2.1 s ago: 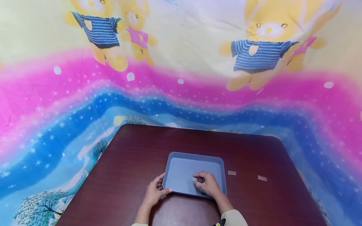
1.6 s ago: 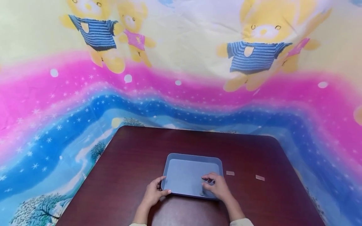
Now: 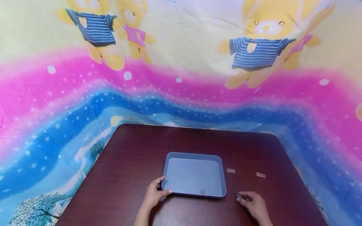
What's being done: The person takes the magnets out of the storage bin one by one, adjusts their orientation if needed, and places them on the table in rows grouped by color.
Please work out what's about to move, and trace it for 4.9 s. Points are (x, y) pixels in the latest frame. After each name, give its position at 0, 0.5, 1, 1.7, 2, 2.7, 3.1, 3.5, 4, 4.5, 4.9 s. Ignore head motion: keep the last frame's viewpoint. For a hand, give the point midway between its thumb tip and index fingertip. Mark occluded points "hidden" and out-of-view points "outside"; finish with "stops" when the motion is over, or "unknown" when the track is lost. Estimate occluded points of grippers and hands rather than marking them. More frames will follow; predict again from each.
small round gray magnet: (203, 191) (203, 191) (203, 191) (203, 191) (203, 191) (203, 191) (203, 191) (203, 192) (202, 190) (200, 186) (199, 185)
right hand: (240, 198) (236, 198) (237, 198) (235, 187) (228, 181) (211, 181) (205, 189) (203, 190) (201, 191) (201, 187) (199, 185)

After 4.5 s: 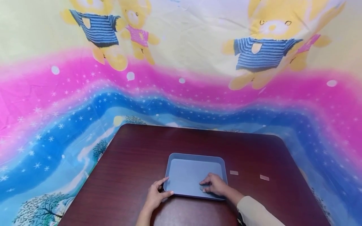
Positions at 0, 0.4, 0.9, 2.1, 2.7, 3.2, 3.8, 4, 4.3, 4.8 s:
small round gray magnet: (202, 188) (201, 187) (200, 187) (201, 184) (200, 192) (196, 189) (196, 190) (197, 189) (198, 179) (198, 175)
right hand: (203, 188) (202, 187) (201, 187) (203, 183) (198, 192) (196, 188) (197, 190) (198, 189) (199, 181) (199, 177)

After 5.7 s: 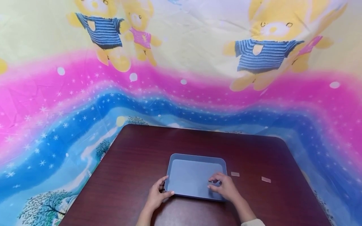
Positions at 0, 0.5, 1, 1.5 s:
small round gray magnet: (210, 184) (221, 186) (233, 186) hidden
right hand: (211, 185) (222, 188) (234, 187) unknown

